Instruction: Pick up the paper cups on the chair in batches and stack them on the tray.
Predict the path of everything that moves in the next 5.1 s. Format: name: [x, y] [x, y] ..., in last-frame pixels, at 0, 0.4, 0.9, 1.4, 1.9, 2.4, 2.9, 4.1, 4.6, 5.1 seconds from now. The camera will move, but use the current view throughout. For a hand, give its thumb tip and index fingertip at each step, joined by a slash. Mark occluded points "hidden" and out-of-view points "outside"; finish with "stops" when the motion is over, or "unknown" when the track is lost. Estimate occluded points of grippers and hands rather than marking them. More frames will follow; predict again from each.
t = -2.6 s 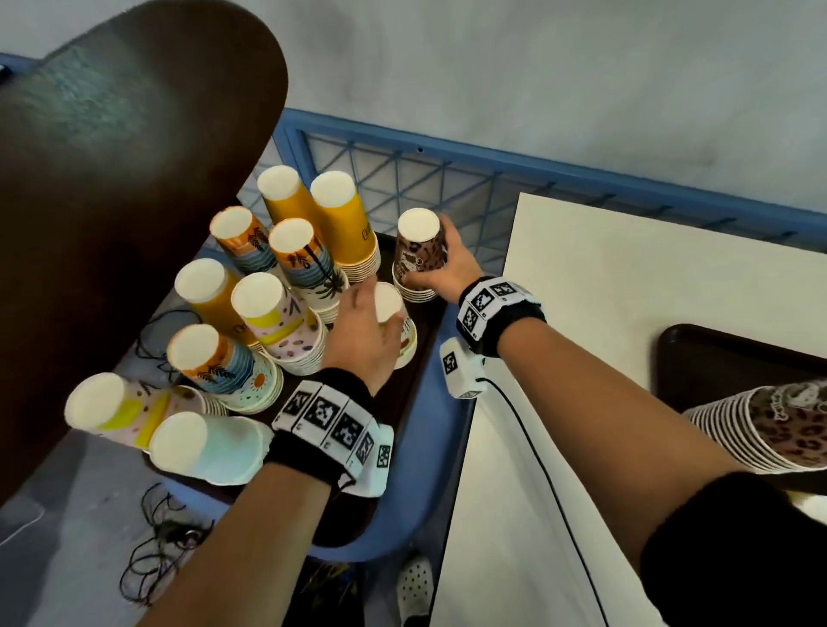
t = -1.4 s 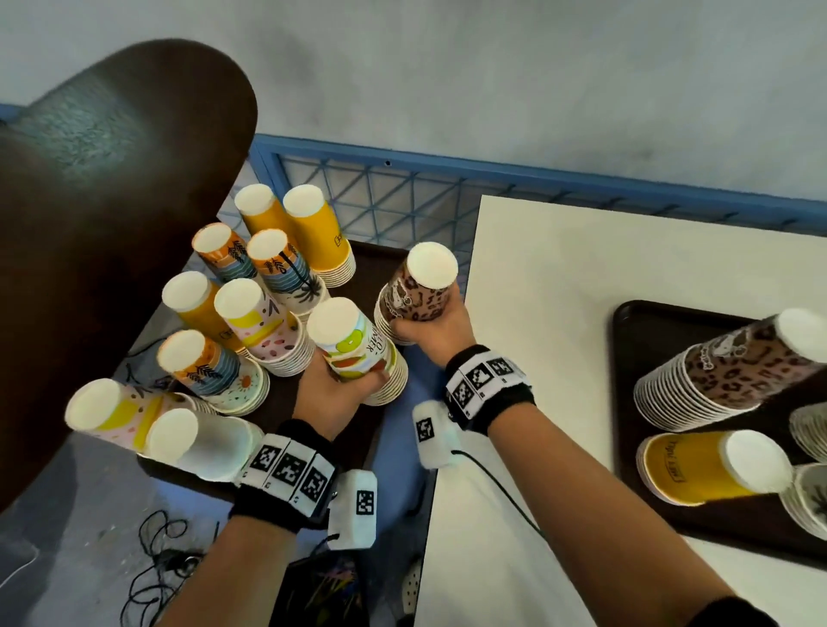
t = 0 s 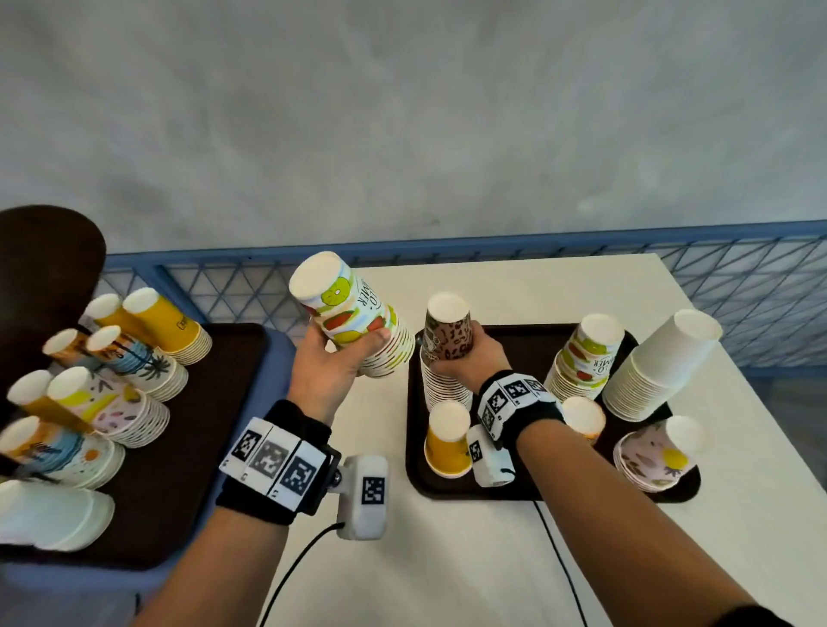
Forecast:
fruit-print cup stack: [351, 313] [407, 307] hidden hidden hidden [594, 325] stops
white cup stack: [52, 515] [52, 515] [52, 515] [52, 515] [52, 515] [52, 515] hidden [114, 486] [156, 481] [204, 505]
pink and yellow cup stack: outside outside outside outside outside outside outside outside [60, 507] [116, 477]
left hand: [380, 333]/[355, 304] [448, 335]/[414, 297] unknown
right hand: [429, 368]/[453, 333] [460, 369]/[492, 332] unknown

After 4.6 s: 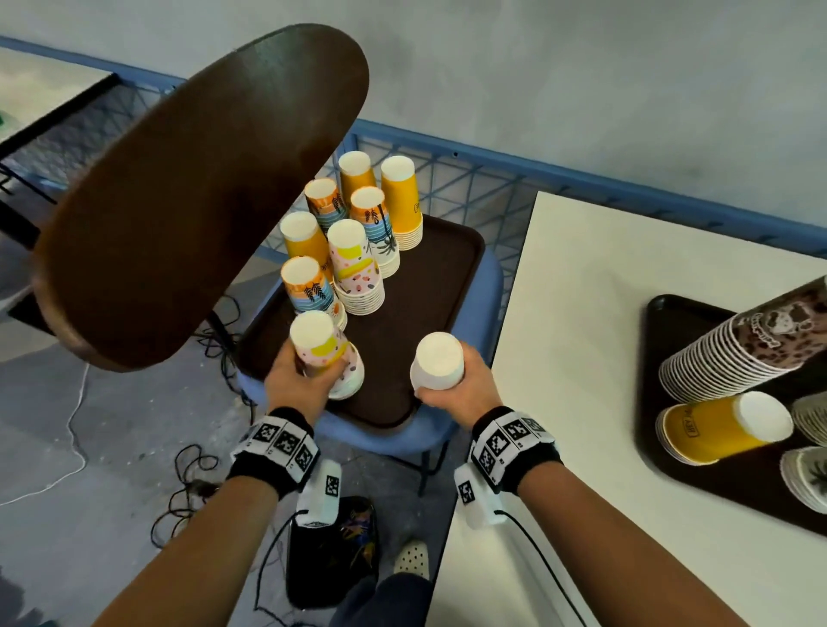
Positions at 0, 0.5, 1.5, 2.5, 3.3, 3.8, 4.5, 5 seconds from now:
white cup stack: [438, 363] [513, 409] outside outside outside stops
pink and yellow cup stack: [324, 352] [382, 345] outside outside outside outside stops
beach-print cup stack: [311, 288] [311, 288] [311, 288] [311, 288] [311, 288] [311, 288] [310, 296] [352, 321]
left hand: [340, 357]/[307, 334] [402, 367]/[363, 329] outside outside outside outside [330, 299]/[262, 265] [365, 307]/[333, 283]
right hand: [417, 393]/[439, 343] [480, 428]/[513, 382] outside outside outside outside [450, 393]/[446, 376] [394, 373]/[401, 337]

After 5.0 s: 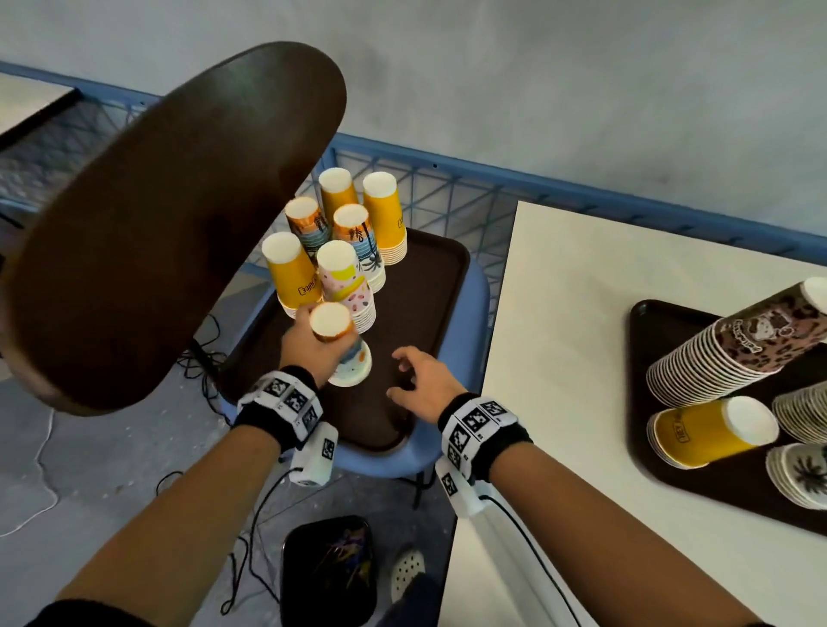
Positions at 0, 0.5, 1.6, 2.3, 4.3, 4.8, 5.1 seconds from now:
pink and yellow cup stack: [344, 279] [344, 279] [368, 310] outside hidden outside hidden
beach-print cup stack: [340, 341] [384, 362] [521, 392] outside outside stops
left hand: [354, 329]/[320, 305] [362, 352]/[362, 320] [398, 332]/[367, 298] outside unknown
right hand: [387, 395]/[392, 357] [363, 399]/[379, 346] [473, 417]/[500, 364] outside unknown

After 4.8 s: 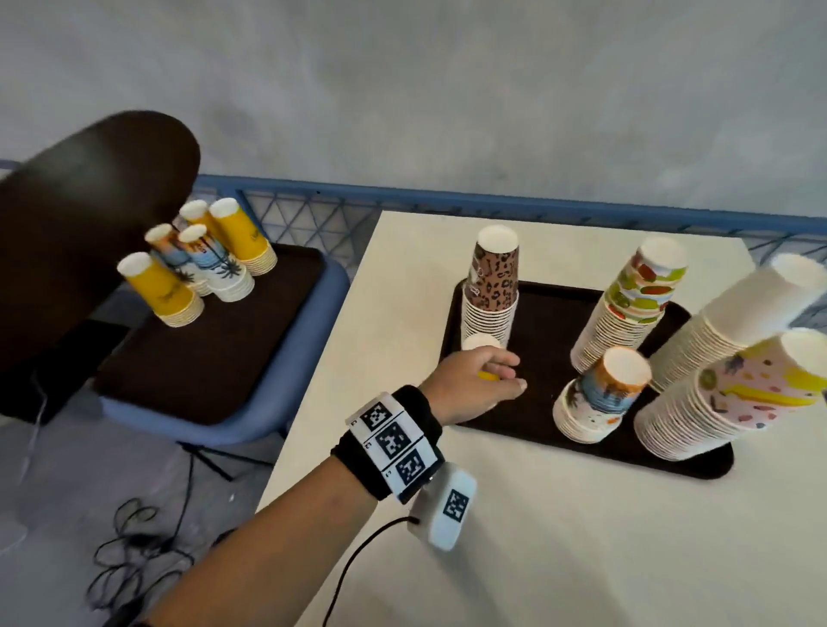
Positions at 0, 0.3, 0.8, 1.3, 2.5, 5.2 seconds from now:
beach-print cup stack: [215, 262] [215, 262] [215, 262] [215, 262] [241, 289] hidden
yellow cup stack: [160, 288] [160, 288] [178, 294] [214, 313] [340, 369] [485, 364]

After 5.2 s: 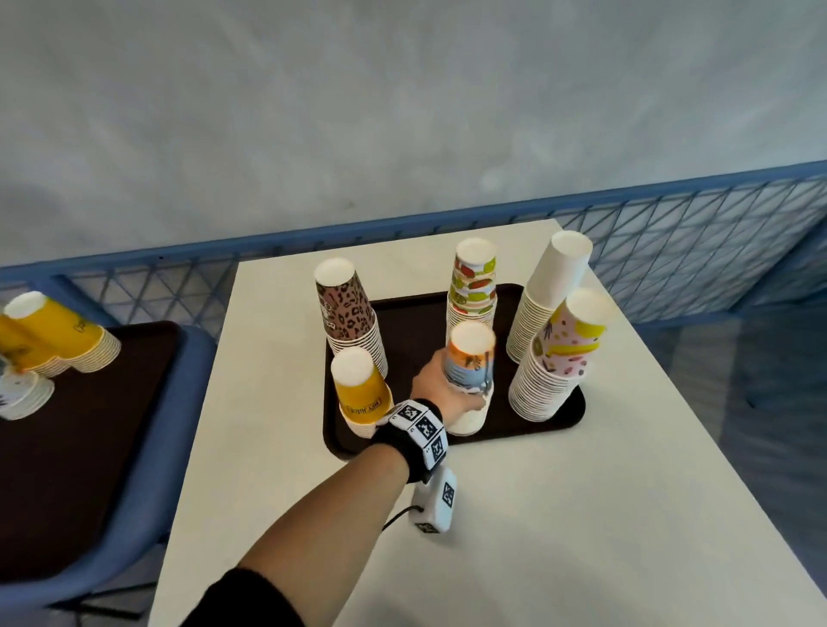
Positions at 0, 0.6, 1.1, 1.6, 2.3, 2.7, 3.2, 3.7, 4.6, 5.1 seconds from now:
beach-print cup stack: [18, 389] [18, 389] [18, 389] [9, 377] [96, 409] [99, 422] [61, 438] [217, 426] [238, 355] [342, 341]
yellow cup stack: [62, 331] [62, 331] [62, 331] [62, 331] [56, 334] [60, 364] [72, 391] [269, 449] [347, 351] [353, 373]

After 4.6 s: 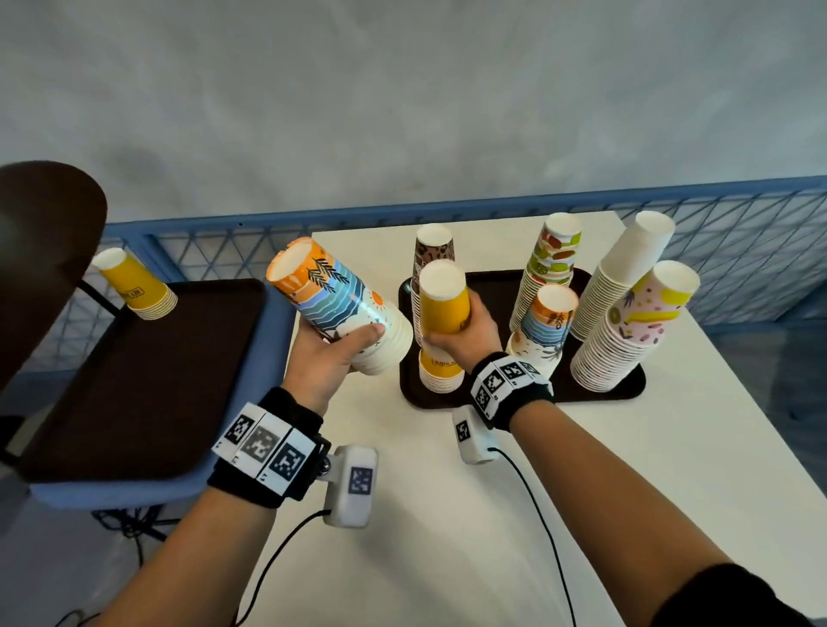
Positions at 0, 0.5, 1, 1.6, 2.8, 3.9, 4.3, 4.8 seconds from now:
beach-print cup stack: [339, 305] [428, 298] hidden hidden hidden [543, 326] stops
yellow cup stack: [443, 305] [442, 322] stops
left hand: [380, 335]/[363, 300] [466, 333]/[441, 292] unknown
right hand: [422, 338]/[454, 290] [465, 393]/[483, 365] unknown

